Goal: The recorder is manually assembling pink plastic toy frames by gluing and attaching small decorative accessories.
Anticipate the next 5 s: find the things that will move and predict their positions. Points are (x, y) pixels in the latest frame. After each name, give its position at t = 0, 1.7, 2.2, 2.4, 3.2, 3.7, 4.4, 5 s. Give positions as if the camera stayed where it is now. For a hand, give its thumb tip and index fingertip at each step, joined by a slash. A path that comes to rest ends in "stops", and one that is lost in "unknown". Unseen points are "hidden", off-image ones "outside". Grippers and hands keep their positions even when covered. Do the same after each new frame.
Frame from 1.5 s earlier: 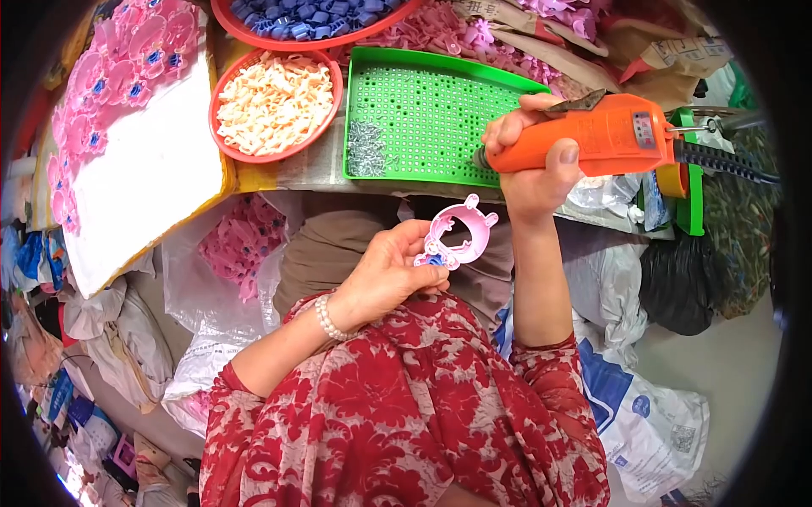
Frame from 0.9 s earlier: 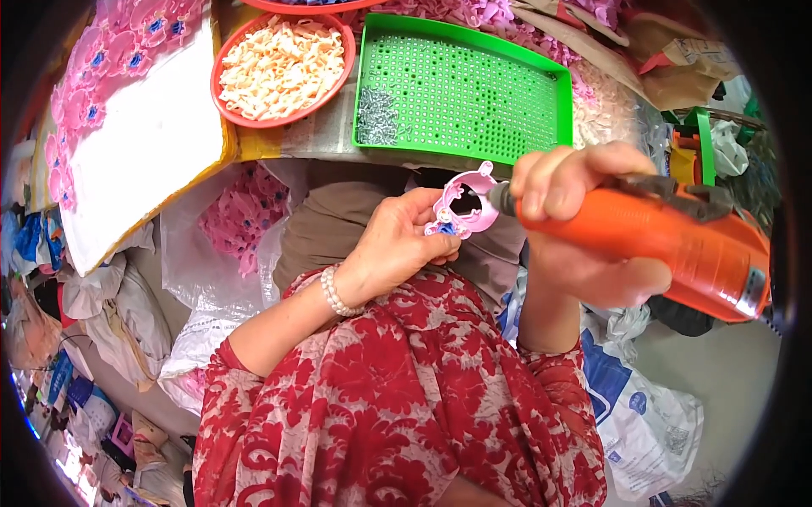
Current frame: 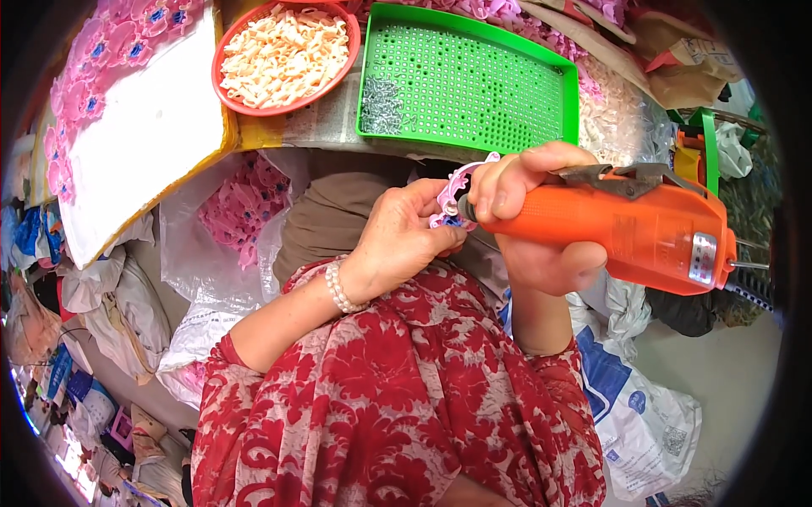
orange electric screwdriver: (606, 228) (657, 174) (650, 105) (644, 102) (648, 116) (664, 117) (628, 100) (619, 91)
pink toy frame with blue insert: (459, 196) (220, 202) hidden hidden hidden hidden hidden hidden
pink toy frame with blue insert: (60, 179) (60, 179) (60, 179) (60, 179) (59, 170) (57, 182) (360, 185) (429, 185)
left hand: (466, 236)/(474, 201) (231, 225)/(222, 208) (224, 227)/(185, 220) (191, 230)/(180, 225) (72, 163)/(79, 184) (61, 182)/(61, 184) (344, 224)/(355, 163) (411, 227)/(416, 170)
right hand: (620, 279)/(535, 145) (691, 211)/(627, 95) (661, 104)/(611, 51) (646, 101)/(603, 51) (646, 113)/(610, 66) (648, 116)/(619, 68) (616, 97)/(571, 54) (604, 85)/(567, 50)

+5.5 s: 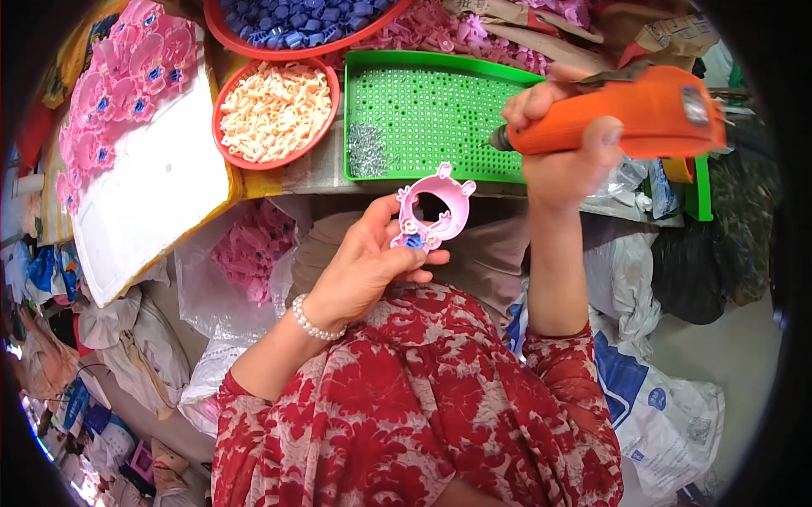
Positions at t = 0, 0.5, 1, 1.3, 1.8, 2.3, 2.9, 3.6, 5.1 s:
orange electric screwdriver: (615, 118) (606, 241) (586, 238) (583, 258) (617, 142) (582, 121) (624, 191) (593, 228) (605, 219)
pink toy frame with blue insert: (431, 212) (436, 205) (437, 206) (436, 208) (466, 229) (468, 226) (467, 217) (453, 223) hidden
left hand: (424, 248)/(421, 199) (430, 243)/(428, 198) (434, 243)/(428, 198) (433, 245)/(428, 200) (446, 259)/(456, 215) (458, 256)/(462, 217) (459, 246)/(463, 213) (462, 250)/(467, 212) (122, 198)/(120, 202)
right hand: (619, 127)/(553, 67) (635, 318)/(540, 155) (587, 278)/(500, 158) (575, 309)/(497, 191) (640, 181)/(556, 87) (579, 133)/(522, 84) (670, 254)/(582, 104) (619, 285)/(525, 153) (618, 269)/(544, 145)

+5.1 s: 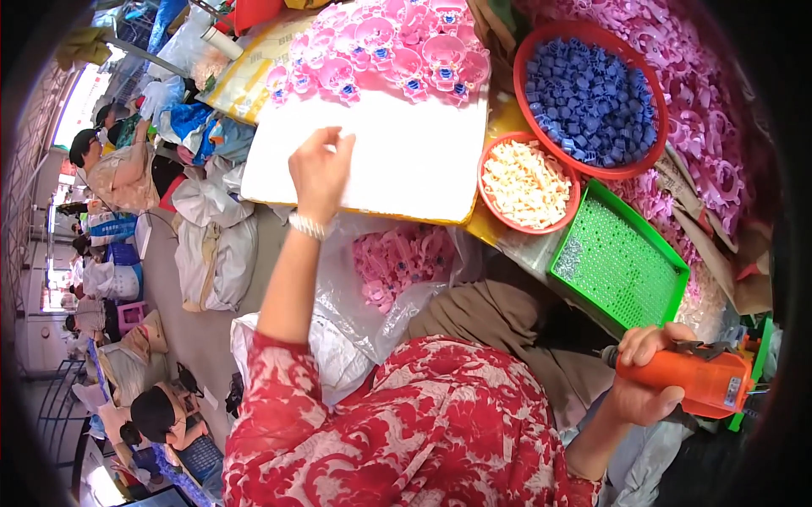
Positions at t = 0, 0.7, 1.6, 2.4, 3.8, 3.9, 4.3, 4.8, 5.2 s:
orange electric screwdriver: (685, 375) (689, 374) (721, 349) (705, 295) (691, 389) (689, 391) (682, 381) (693, 390) (714, 308)
pink toy frame with blue insert: (337, 79) (339, 90) (470, 219) (574, 324) (597, 312) (597, 312) (597, 312) (601, 317) (602, 339)
left hand: (348, 137)/(338, 138) (342, 97)/(332, 103) (449, 249)/(469, 209) (551, 357)/(568, 331) (581, 344)/(588, 323) (581, 344)/(587, 325) (582, 347)/(591, 328) (583, 348)/(592, 331) (578, 363)/(592, 340)
right hand: (679, 405)/(676, 319) (683, 399)/(679, 324) (714, 361)/(707, 293) (697, 291)/(686, 256) (680, 442)/(685, 325) (679, 442)/(682, 327) (676, 418)/(667, 314) (688, 424)/(682, 322) (714, 311)/(702, 268)

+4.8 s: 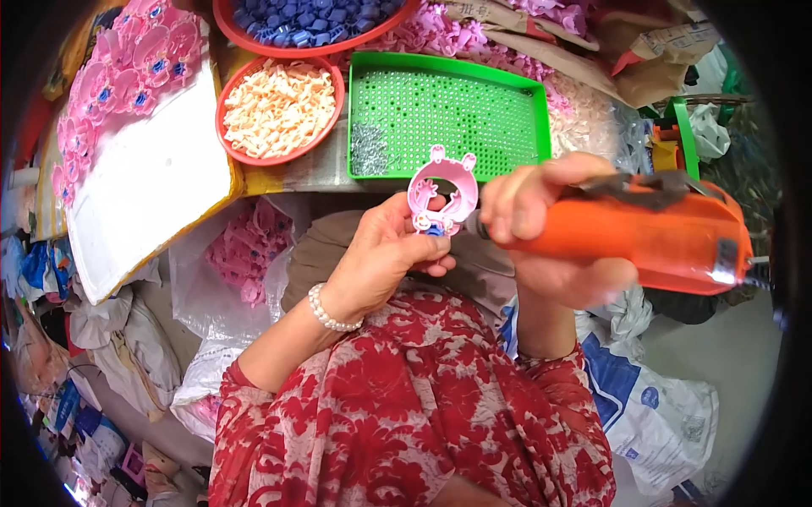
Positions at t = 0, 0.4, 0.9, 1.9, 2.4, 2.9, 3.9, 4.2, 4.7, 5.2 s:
orange electric screwdriver: (624, 233) (599, 112) (587, 110) (628, 228) (599, 232) (573, 240) (580, 232) (574, 234) (560, 236) (618, 227)
pink toy frame with blue insert: (441, 194) (462, 215) (460, 210) (462, 206) (454, 209) (441, 207) (441, 210) (443, 212) (434, 224) (390, 229)
left hand: (446, 236)/(448, 211) (455, 252)/(459, 218) (459, 252)/(462, 218) (463, 247)/(467, 221) (462, 247)/(465, 216) (456, 247)/(453, 216) (450, 250)/(450, 227) (455, 253)/(453, 228) (446, 251)/(448, 233) (378, 263)/(388, 231)
right hand: (643, 283)/(551, 148) (600, 115)/(556, 75) (576, 109)/(539, 76) (660, 300)/(588, 141) (621, 289)/(534, 156) (574, 300)/(500, 190) (604, 292)/(516, 148) (594, 291)/(507, 157) (560, 286)/(486, 177) (655, 283)/(577, 139)

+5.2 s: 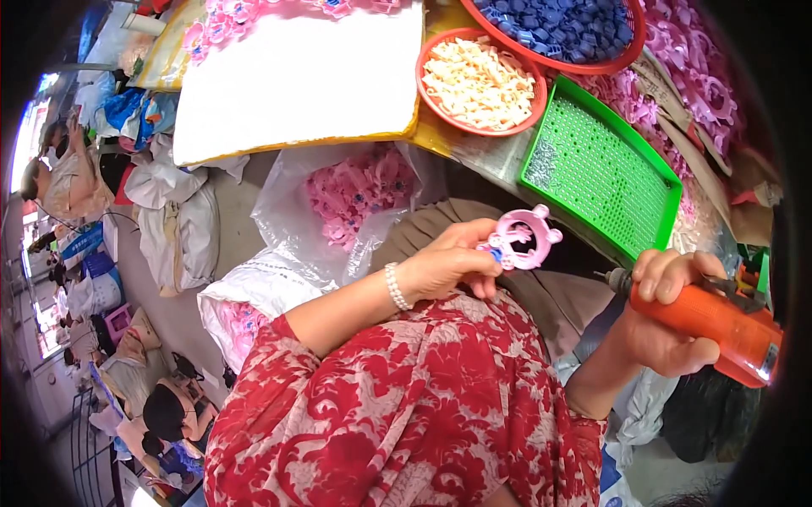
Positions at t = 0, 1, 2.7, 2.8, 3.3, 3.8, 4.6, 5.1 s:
orange electric screwdriver: (705, 326) (698, 297) (693, 314) (697, 303) (714, 259) (711, 258) (723, 239) (719, 211)
pink toy frame with blue insert: outside outside outside outside outside outside outside (536, 132)
left hand: (500, 263)/(515, 240) (392, 192)/(365, 187) (347, 113)/(341, 97) (348, 137)/(342, 120) (288, 33)/(295, 38) outside (355, 40)/(348, 25) (512, 174)/(515, 111)
right hand: (709, 380)/(708, 247) (695, 327)/(680, 232) (686, 339)/(683, 261) (692, 328)/(685, 249) (712, 278)/(693, 206) (706, 271)/(691, 211) (711, 254)/(692, 191) (704, 208)/(689, 166)

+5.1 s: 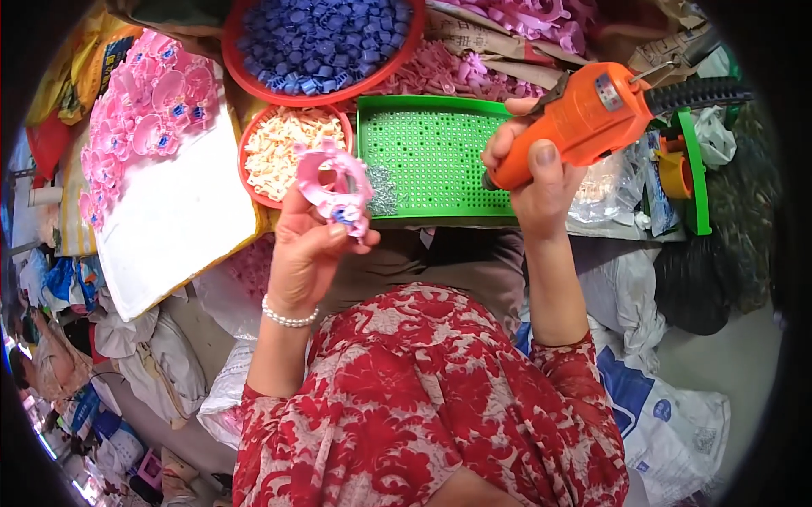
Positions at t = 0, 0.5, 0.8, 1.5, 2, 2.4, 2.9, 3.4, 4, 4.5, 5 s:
orange electric screwdriver: (571, 127) (561, 146) (559, 147) (614, 250) (591, 244) (578, 248) (613, 190) (561, 161) (595, 183) (595, 265) (569, 249)
pink toy frame with blue insert: (334, 186) (379, 217) (394, 214) (421, 205) (426, 206) (433, 211) (401, 206) (406, 204) (423, 212) (440, 211) (441, 212)
left hand: (341, 228)/(326, 166) (394, 258)/(378, 181) (404, 255)/(402, 196) (430, 245)/(420, 196) (435, 248)/(426, 200) (442, 251)/(435, 204) (419, 246)/(411, 200) (422, 243)/(412, 198) (427, 252)/(422, 205) (445, 251)/(434, 197) (446, 254)/(439, 198)
right hand: (542, 140)/(517, 102) (539, 158)/(513, 114) (538, 159)/(511, 115) (650, 323)/(572, 154) (611, 316)/(527, 162) (589, 318)/(509, 183) (633, 239)/(553, 128) (538, 178)/(501, 129) (600, 211)/(530, 129) (625, 341)/(557, 190) (598, 313)/(507, 172)

